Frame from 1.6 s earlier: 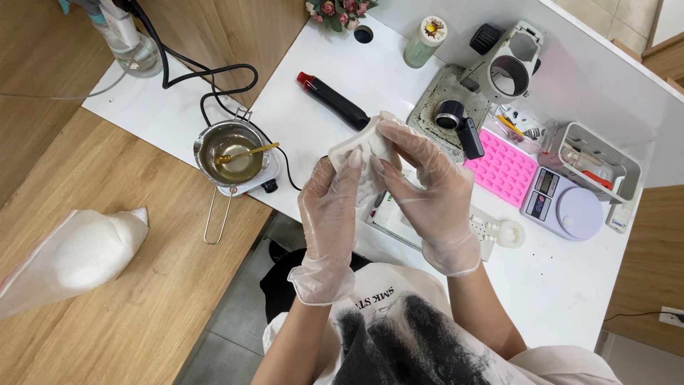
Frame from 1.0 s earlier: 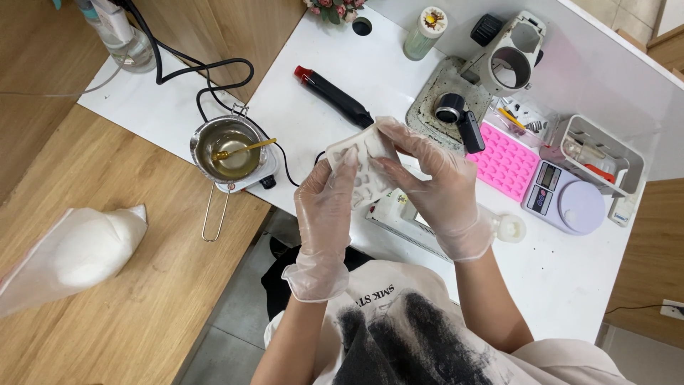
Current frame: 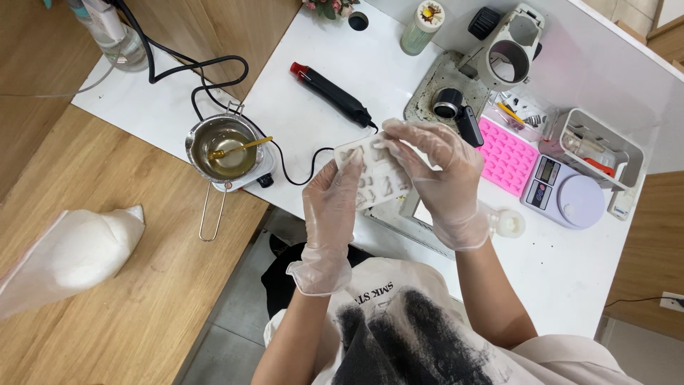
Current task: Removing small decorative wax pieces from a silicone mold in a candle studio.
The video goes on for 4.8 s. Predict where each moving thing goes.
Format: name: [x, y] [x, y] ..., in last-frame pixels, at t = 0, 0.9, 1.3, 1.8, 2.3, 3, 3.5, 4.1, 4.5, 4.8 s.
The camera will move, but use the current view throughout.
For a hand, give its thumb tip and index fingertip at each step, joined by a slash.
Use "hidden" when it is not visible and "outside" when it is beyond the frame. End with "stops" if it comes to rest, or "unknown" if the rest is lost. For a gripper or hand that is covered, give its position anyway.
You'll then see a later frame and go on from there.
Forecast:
white silicone mold: [373, 171] [375, 171] [370, 177] [365, 180] [377, 192] [365, 202] [286, 245] [257, 236] [312, 212] [311, 223]
small white wax figure: [381, 143] hidden hidden [452, 194] [470, 217] [471, 226] [471, 226] hidden hidden hidden
small white wax piece: hidden hidden [463, 205] [463, 205] [463, 205] [464, 198] [320, 175] [252, 167] [204, 161] [204, 161]
left hand: [356, 162]/[363, 157] [360, 158]/[367, 156] [353, 163]/[359, 162] [352, 169]/[351, 165] [365, 180]/[363, 176] [349, 193]/[350, 190] [262, 249]/[268, 237] [232, 244]/[239, 232] [286, 211]/[292, 203] [290, 221]/[294, 214]
right hand: [386, 149]/[391, 125] [375, 179]/[378, 141] [371, 172]/[379, 149] [440, 205]/[451, 188] [460, 226]/[469, 211] [468, 203]/[466, 193] [327, 180]/[322, 169] [406, 156]/[402, 146] [446, 216]/[450, 193] [443, 214]/[448, 198]

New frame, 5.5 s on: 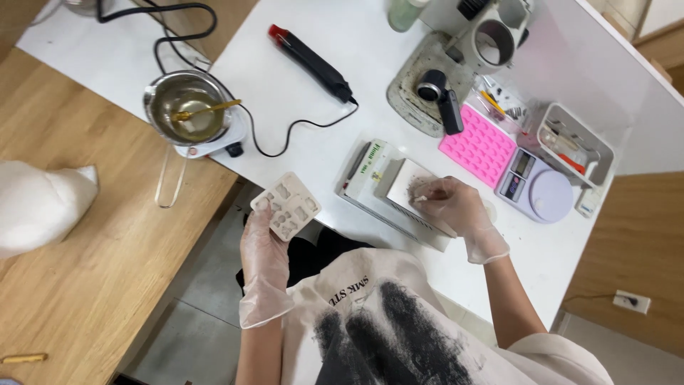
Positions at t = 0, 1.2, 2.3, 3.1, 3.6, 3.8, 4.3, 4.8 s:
white silicone mold: [286, 205] [237, 185] [288, 172] [212, 134] [205, 129] [209, 130] [212, 134] [219, 149]
left hand: [262, 204]/[271, 198] [204, 182]/[225, 166] [277, 163]/[279, 148] [202, 125]/[208, 123] [195, 119]/[202, 120] [199, 121]/[206, 121] [201, 121]/[208, 122] [201, 137]/[209, 138]
right hand: [420, 205]/[424, 194] [255, 160]/[245, 122] [297, 153]/[290, 113] [200, 112]/[200, 95] [194, 107]/[194, 90] [199, 109]/[200, 92] [192, 106]/[199, 94] [193, 100]/[194, 97]

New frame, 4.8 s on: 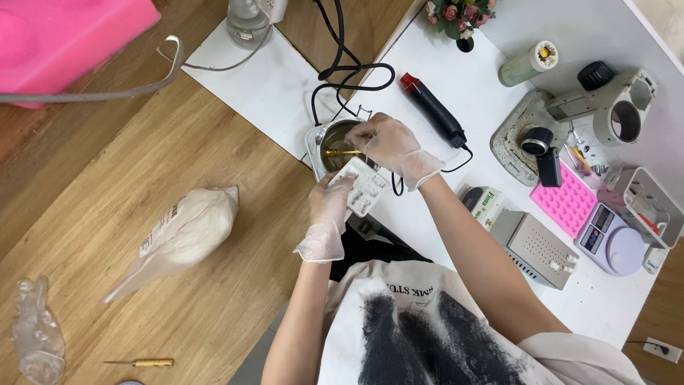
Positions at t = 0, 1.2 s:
white silicone mold: [359, 186] [347, 194]
left hand: [350, 175]/[344, 172] [342, 187]/[335, 180]
right hand: [355, 143]/[352, 139] [360, 190]/[355, 166]

